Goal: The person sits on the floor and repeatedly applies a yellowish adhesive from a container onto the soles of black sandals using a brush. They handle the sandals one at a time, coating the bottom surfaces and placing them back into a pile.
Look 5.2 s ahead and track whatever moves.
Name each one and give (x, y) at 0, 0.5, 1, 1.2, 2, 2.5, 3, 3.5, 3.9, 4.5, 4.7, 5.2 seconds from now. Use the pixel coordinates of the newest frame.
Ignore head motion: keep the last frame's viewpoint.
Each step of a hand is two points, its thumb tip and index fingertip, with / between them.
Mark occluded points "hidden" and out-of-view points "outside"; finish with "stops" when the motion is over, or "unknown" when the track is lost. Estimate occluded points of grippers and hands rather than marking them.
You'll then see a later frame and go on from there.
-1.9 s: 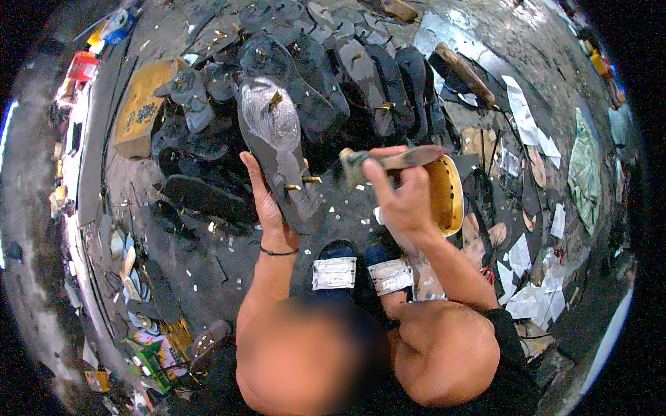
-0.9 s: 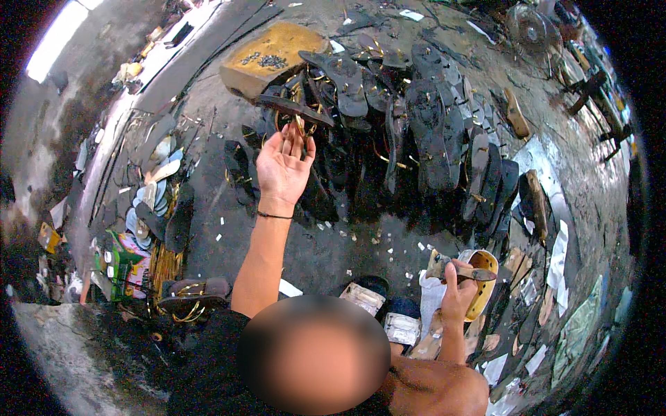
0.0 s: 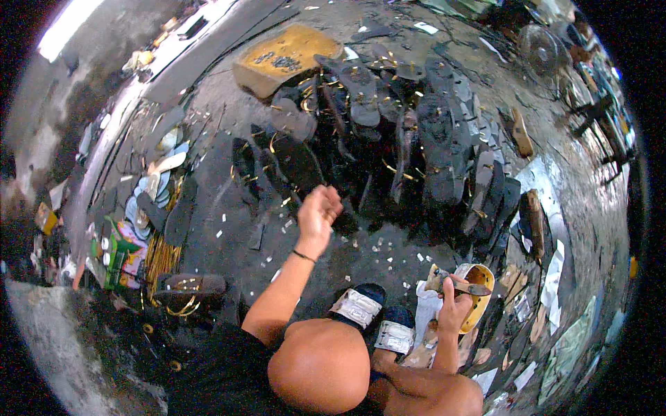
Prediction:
wooden-handled glue brush: (456, 284) (490, 294) (512, 353) (506, 378) (489, 360) (489, 317) (460, 340) (471, 268) (475, 252) (484, 257) (456, 255) (465, 251)
dark sandal with brown straps: (196, 282) (196, 282) (196, 282) (196, 282) (261, 270) (270, 259) (372, 266) (404, 263) (407, 271) (370, 281) (408, 228) (419, 211)
left hand: (314, 191)/(324, 190) (330, 258)/(328, 251) (183, 224)/(151, 226) (184, 221)/(161, 221) (244, 269)/(231, 247) (266, 277)/(250, 255) (354, 280)/(357, 264) (412, 233)/(424, 237) (409, 233)/(420, 237) (370, 256)/(391, 278) (394, 216)/(415, 236) (409, 195)/(435, 215)
right hand: (446, 281)/(448, 277) (479, 285)/(485, 280) (389, 332)/(394, 329) (388, 330)/(394, 327) (442, 323)/(445, 319) (480, 313)/(484, 311) (459, 343)/(464, 346) (460, 269)/(463, 265) (455, 254)/(463, 248) (486, 256)/(478, 247) (446, 252)/(447, 248) (453, 248)/(454, 244)

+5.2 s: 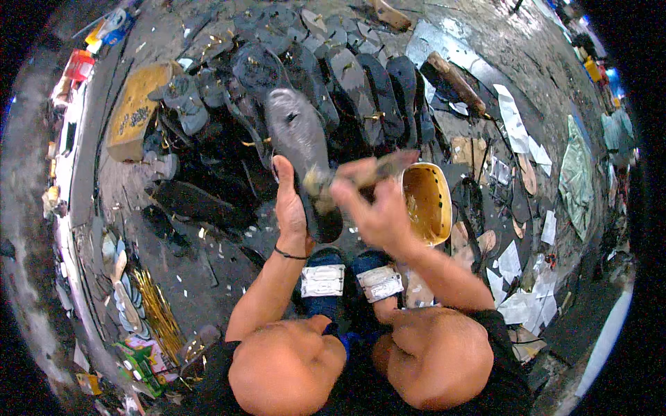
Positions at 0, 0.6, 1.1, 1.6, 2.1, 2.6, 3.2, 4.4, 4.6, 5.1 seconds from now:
wooden-handled glue brush: (361, 175) (353, 189) (403, 188) (454, 200) (452, 253) (367, 183) (372, 164) (337, 203) (338, 194) (387, 165)
dark sandal with brown straps: (303, 161) (304, 164) (208, 65) stops
dark sandal with brown straps: hidden hidden hidden (273, 261) (303, 247) (314, 229) (328, 234) (290, 175) stops
left hand: (268, 162)/(314, 156) (271, 167)/(315, 160) (187, 133)/(197, 120) (258, 268)/(251, 266) (303, 277)/(282, 255) (294, 196)/(313, 191) (287, 190)/(308, 182) (248, 168)/(298, 159) (245, 164)/(294, 157) (248, 166)/(292, 151)
right hand: (342, 182)/(345, 175) (332, 203)/(338, 190) (390, 194)/(393, 184) (447, 203)/(454, 199) (443, 266)/(447, 254) (352, 198)/(357, 182) (343, 182)/(350, 171) (312, 221)/(316, 206) (320, 213)/(323, 200) (359, 176)/(363, 170)

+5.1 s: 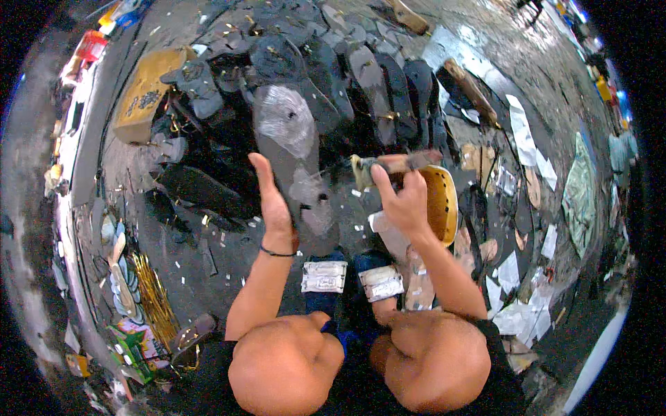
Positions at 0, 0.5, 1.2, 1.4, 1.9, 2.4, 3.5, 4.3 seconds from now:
wooden-handled glue brush: (393, 164) (392, 198) (435, 213) (455, 209) (462, 203) (427, 229) (354, 185) (361, 171)
dark sandal with brown straps: (296, 164) (216, 163) (165, 130) stops
dark sandal with gold straps: (195, 333) (195, 333) (187, 346) (167, 325) (294, 250) (311, 229) (316, 261) (307, 164)
left hand: (254, 155)/(299, 143) (174, 171)/(207, 144) (211, 332)/(204, 324) (182, 315)/(173, 307) (273, 275)/(256, 266) (338, 241)/(326, 210) (289, 212)/(335, 216) (266, 159)/(313, 154)
right hand: (365, 173)/(369, 168) (380, 200)/(377, 193) (436, 199)/(433, 201) (463, 204)/(458, 199) (447, 205)/(457, 203) (413, 239)/(414, 228) (349, 189)/(342, 183) (341, 177)/(343, 171)

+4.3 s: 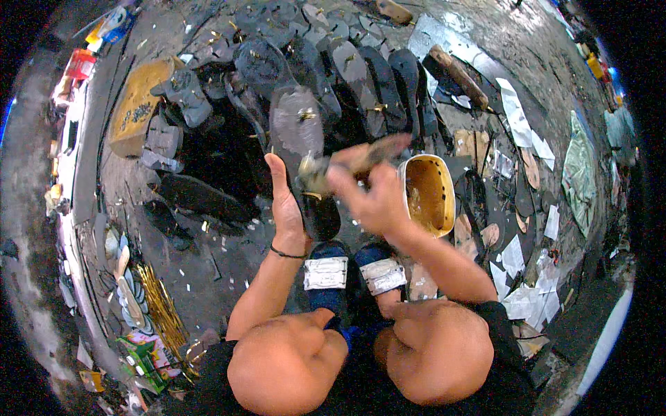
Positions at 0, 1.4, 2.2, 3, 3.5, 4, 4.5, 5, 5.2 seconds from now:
wooden-handled glue brush: (354, 163) (400, 164) (414, 172) (435, 185) (459, 219) (382, 151) (388, 149) (370, 165) (386, 148)
dark sandal with gold straps: (303, 161) (222, 84) (210, 71) stops
dark sandal with brown straps: hidden hidden (267, 338) (314, 240) (315, 233) (322, 216) (327, 207) (301, 203) (296, 156)
left hand: (261, 158)/(307, 150) (199, 101)/(218, 85) (251, 329)/(240, 318) (292, 268)/(278, 256) (339, 247)/(336, 219) (292, 181)/(316, 170) (289, 176)/(319, 172) (270, 204)/(308, 199) (263, 158)/(312, 156)
right hand: (334, 171)/(337, 164) (388, 166)/(383, 158) (419, 186)/(413, 159) (435, 190)/(445, 185) (447, 230)/(446, 223) (359, 162)/(367, 151) (356, 160)/(359, 153) (360, 165)/(355, 163) (344, 171)/(350, 161)

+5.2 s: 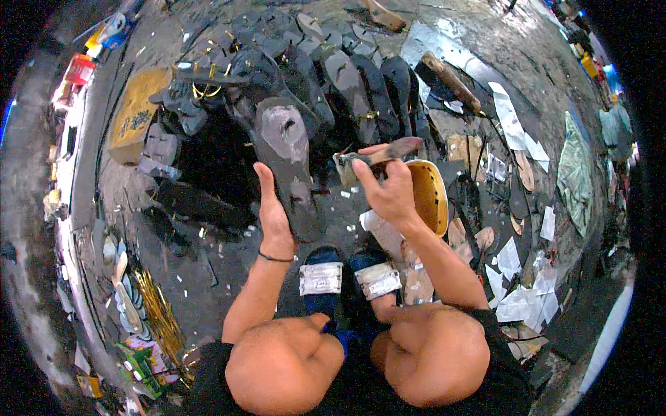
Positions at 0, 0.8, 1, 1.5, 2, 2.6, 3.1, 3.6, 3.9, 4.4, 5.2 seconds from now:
wooden-handled glue brush: (377, 157) (352, 173) (333, 195) (433, 158) (464, 132) (454, 191) (428, 242) (343, 166) (353, 164) (370, 159) (334, 189)
dark sandal with brown straps: (290, 166) (284, 163) (294, 167) (407, 93) (437, 101) stops
dark sandal with brown straps: hidden hidden hidden hidden hidden (253, 225) (299, 236) (317, 223) (314, 216) (306, 258) (285, 166)
left hand: (259, 168)/(306, 166) (245, 168)/(283, 156) (265, 170)/(301, 171) (302, 272)/(296, 247) (295, 334)/(288, 313) (244, 272)/(227, 257) (314, 253)/(298, 235) (288, 193)/(307, 185) (286, 196)/(307, 190) (281, 229)/(316, 229) (261, 169)/(303, 169)
right hand: (337, 180)/(342, 171) (338, 180)/(343, 173) (309, 213)/(309, 196) (421, 153)/(423, 160) (449, 133)/(458, 139) (443, 191)/(448, 189) (416, 249)/(421, 239) (323, 166)/(329, 158) (327, 183)/(335, 176) (364, 158)/(350, 165) (318, 208)/(325, 202)

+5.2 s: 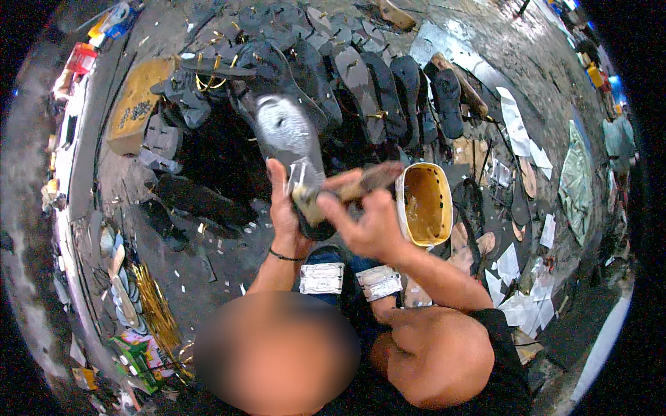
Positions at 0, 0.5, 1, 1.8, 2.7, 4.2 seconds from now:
wooden-handled glue brush: (347, 188) (363, 164) (379, 180) (452, 98) (457, 237) (353, 179)
dark sandal with brown straps: (295, 161) (307, 167) (286, 171) (446, 80) (409, 52) (409, 52)
dark sandal with brown straps: hidden hidden hidden hidden (296, 246) (314, 212)
left hand: (270, 164)/(314, 166) (277, 169)/(320, 163) (257, 174)/(301, 169) (308, 322)/(296, 304) (291, 232)/(288, 220) (275, 192)/(300, 180)
right hand: (329, 207)/(336, 201) (340, 179)/(339, 171) (357, 195)/(361, 201) (449, 90)/(443, 97) (445, 240)/(460, 240) (330, 202)/(336, 192)

